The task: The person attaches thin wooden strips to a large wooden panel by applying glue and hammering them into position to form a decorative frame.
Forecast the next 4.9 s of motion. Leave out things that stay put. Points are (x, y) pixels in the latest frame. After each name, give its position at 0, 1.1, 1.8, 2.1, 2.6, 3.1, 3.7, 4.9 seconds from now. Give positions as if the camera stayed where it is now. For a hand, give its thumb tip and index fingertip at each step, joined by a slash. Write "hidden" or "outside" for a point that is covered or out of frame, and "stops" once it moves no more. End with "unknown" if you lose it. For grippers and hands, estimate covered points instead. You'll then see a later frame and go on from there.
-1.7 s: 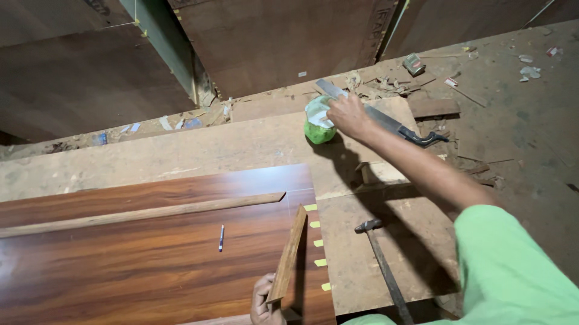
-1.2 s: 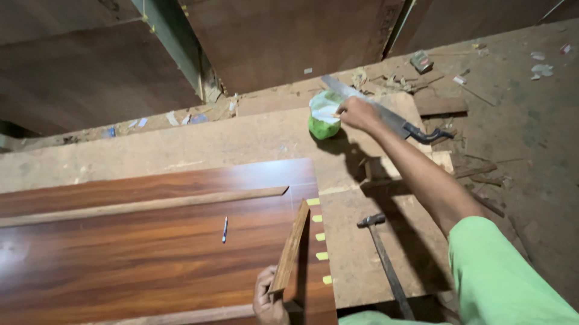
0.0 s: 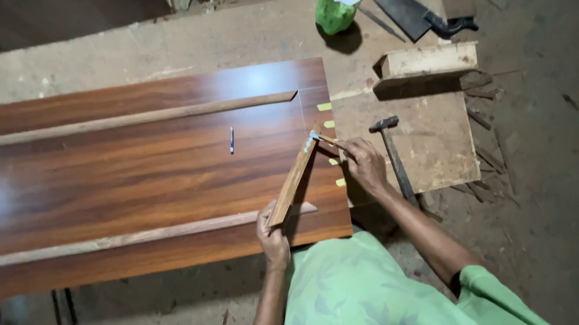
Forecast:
thin wooden glue stick: (338, 146) (336, 131) (336, 136) (334, 130) (337, 139) (338, 144) (339, 141) (335, 157)
right hand: (348, 154)/(339, 144) (339, 139)/(336, 130) (342, 142)/(336, 133) (341, 139)/(335, 129) (344, 143)/(337, 132) (346, 151)/(339, 141) (344, 144)/(337, 133) (340, 165)/(331, 153)

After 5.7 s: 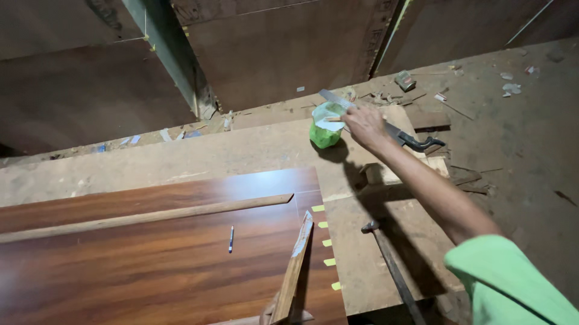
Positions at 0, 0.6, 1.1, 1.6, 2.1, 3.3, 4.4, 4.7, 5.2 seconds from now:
short mitred wooden strip: (294, 267) (295, 264) (303, 251) (304, 249) (304, 250) (307, 248) (311, 249) (314, 250) (300, 255)
thin wooden glue stick: (342, 118) (337, 120) (344, 214) (321, 265) (332, 252) (316, 309) (340, 278) (345, 281) (362, 138)
left hand: (278, 291)/(276, 277) (280, 286)/(278, 272) (294, 296)/(290, 283) (297, 289)/(295, 285) (295, 290)/(293, 288) (301, 282)/(301, 281) (303, 284)/(306, 283) (306, 287)/(309, 284) (285, 291)/(287, 287)
right hand: (351, 122)/(343, 120) (343, 123)/(335, 119) (365, 216)/(354, 204) (345, 266)/(333, 254) (344, 252)/(336, 239) (349, 308)/(331, 286) (369, 272)/(346, 268) (368, 273)/(345, 275) (374, 147)/(362, 135)

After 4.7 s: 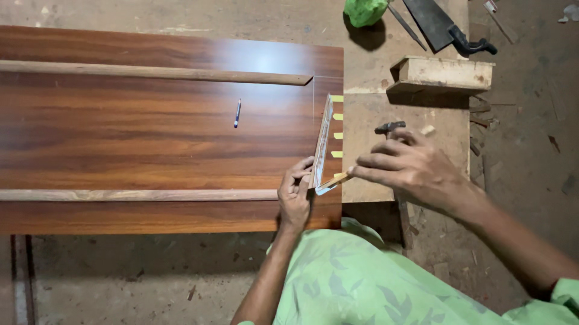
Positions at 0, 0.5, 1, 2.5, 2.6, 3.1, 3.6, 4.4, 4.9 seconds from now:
short mitred wooden strip: (321, 142) (301, 146) (297, 154) (353, 186) (354, 192) (311, 157) (306, 145) (302, 137) (301, 135)
thin wooden glue stick: (369, 164) (410, 19) outside outside outside outside hidden hidden hidden
left hand: (307, 174)/(310, 172) (282, 176)/(284, 173) (280, 183)/(288, 177) (318, 190)/(324, 169) (316, 194)/(324, 176) (303, 157)/(318, 157) (303, 145)/(315, 147) (294, 146)/(306, 148) (294, 143)/(308, 146)
right hand: (377, 168)/(355, 166) (415, 38)/(408, 19) (390, 15)/outside (324, 190)/(335, 170) (329, 201)/(344, 181) (309, 193)/(325, 178) (300, 181)/(315, 170) (297, 181)/(310, 170) (315, 206)/(321, 196)

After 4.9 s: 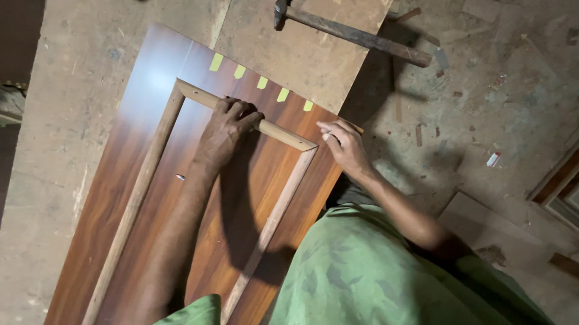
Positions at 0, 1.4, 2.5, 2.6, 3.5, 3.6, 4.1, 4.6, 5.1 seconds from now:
short mitred wooden strip: (246, 116) (245, 123) (259, 123) (253, 125) (262, 121) stops
hammer with wooden handle: (348, 33) (348, 33) (348, 33) (348, 33) (263, 99) (258, 103) (259, 99) stops
left hand: (251, 127)/(260, 114) (285, 151)/(289, 137) (293, 151)/(296, 133) (288, 155)/(293, 137) (297, 146)/(298, 133) (298, 146)/(298, 132) (299, 144)/(299, 131) (295, 144)/(295, 130) (292, 143)/(293, 130)
right hand: (327, 134)/(320, 123) (322, 158)/(323, 151) (332, 156)/(329, 150) (335, 141)/(337, 140) (285, 114)/(275, 87) (283, 115)/(271, 93) (283, 110)/(271, 90) (279, 102)/(265, 83) (275, 101)/(261, 81)

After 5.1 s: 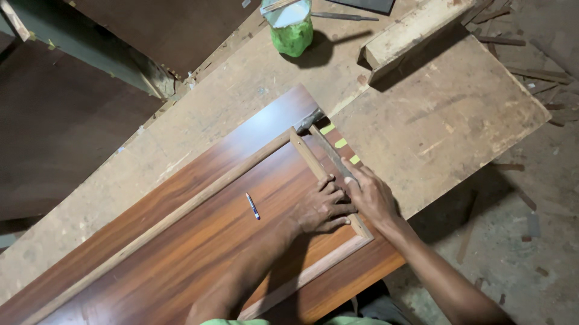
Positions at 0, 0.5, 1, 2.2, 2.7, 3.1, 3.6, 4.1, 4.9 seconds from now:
hammer with wooden handle: (344, 170) (411, 243) (402, 280) (383, 274) (406, 286) (400, 286) (404, 270) (356, 181) (356, 178)
left hand: (347, 221)/(354, 210) (344, 218)/(352, 207) (345, 215)/(351, 203) (349, 212)/(356, 202) (351, 211)/(357, 201) (353, 211)/(358, 200) (350, 199)/(353, 186) (321, 154)/(283, 134) (319, 153)/(282, 134)
right hand: (352, 178)/(349, 158) (403, 254)/(416, 233) (398, 297)/(408, 272) (383, 298)/(391, 273) (401, 301)/(415, 285) (398, 298)/(412, 278) (403, 283)/(417, 260) (359, 189)/(360, 163) (364, 189)/(353, 166)

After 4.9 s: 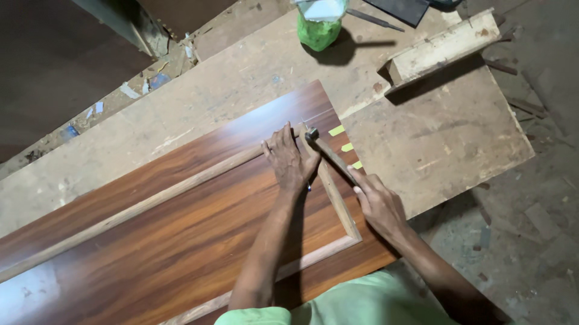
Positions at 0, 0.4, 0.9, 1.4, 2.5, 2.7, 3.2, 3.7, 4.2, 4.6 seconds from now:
hammer with wooden handle: (356, 182) (352, 183) (357, 172) (375, 181) (369, 229) (393, 246) (371, 235) (372, 238) (410, 177) (417, 185)
left hand: (319, 149)/(286, 124) (315, 147)/(287, 123) (321, 148)/(289, 122) (320, 147)/(289, 121) (321, 145)/(293, 117) (320, 144)/(295, 117) (321, 142)/(296, 116) (323, 143)/(297, 118) (316, 144)/(294, 123) (314, 149)/(285, 129)
right hand: (359, 192)/(353, 168) (357, 193)/(350, 169) (367, 186)/(364, 162) (370, 184)/(373, 167) (372, 238)/(370, 213) (388, 248)/(397, 229) (375, 243)/(378, 225) (374, 251)/(375, 225) (409, 185)/(414, 163) (436, 81)/(409, 46)

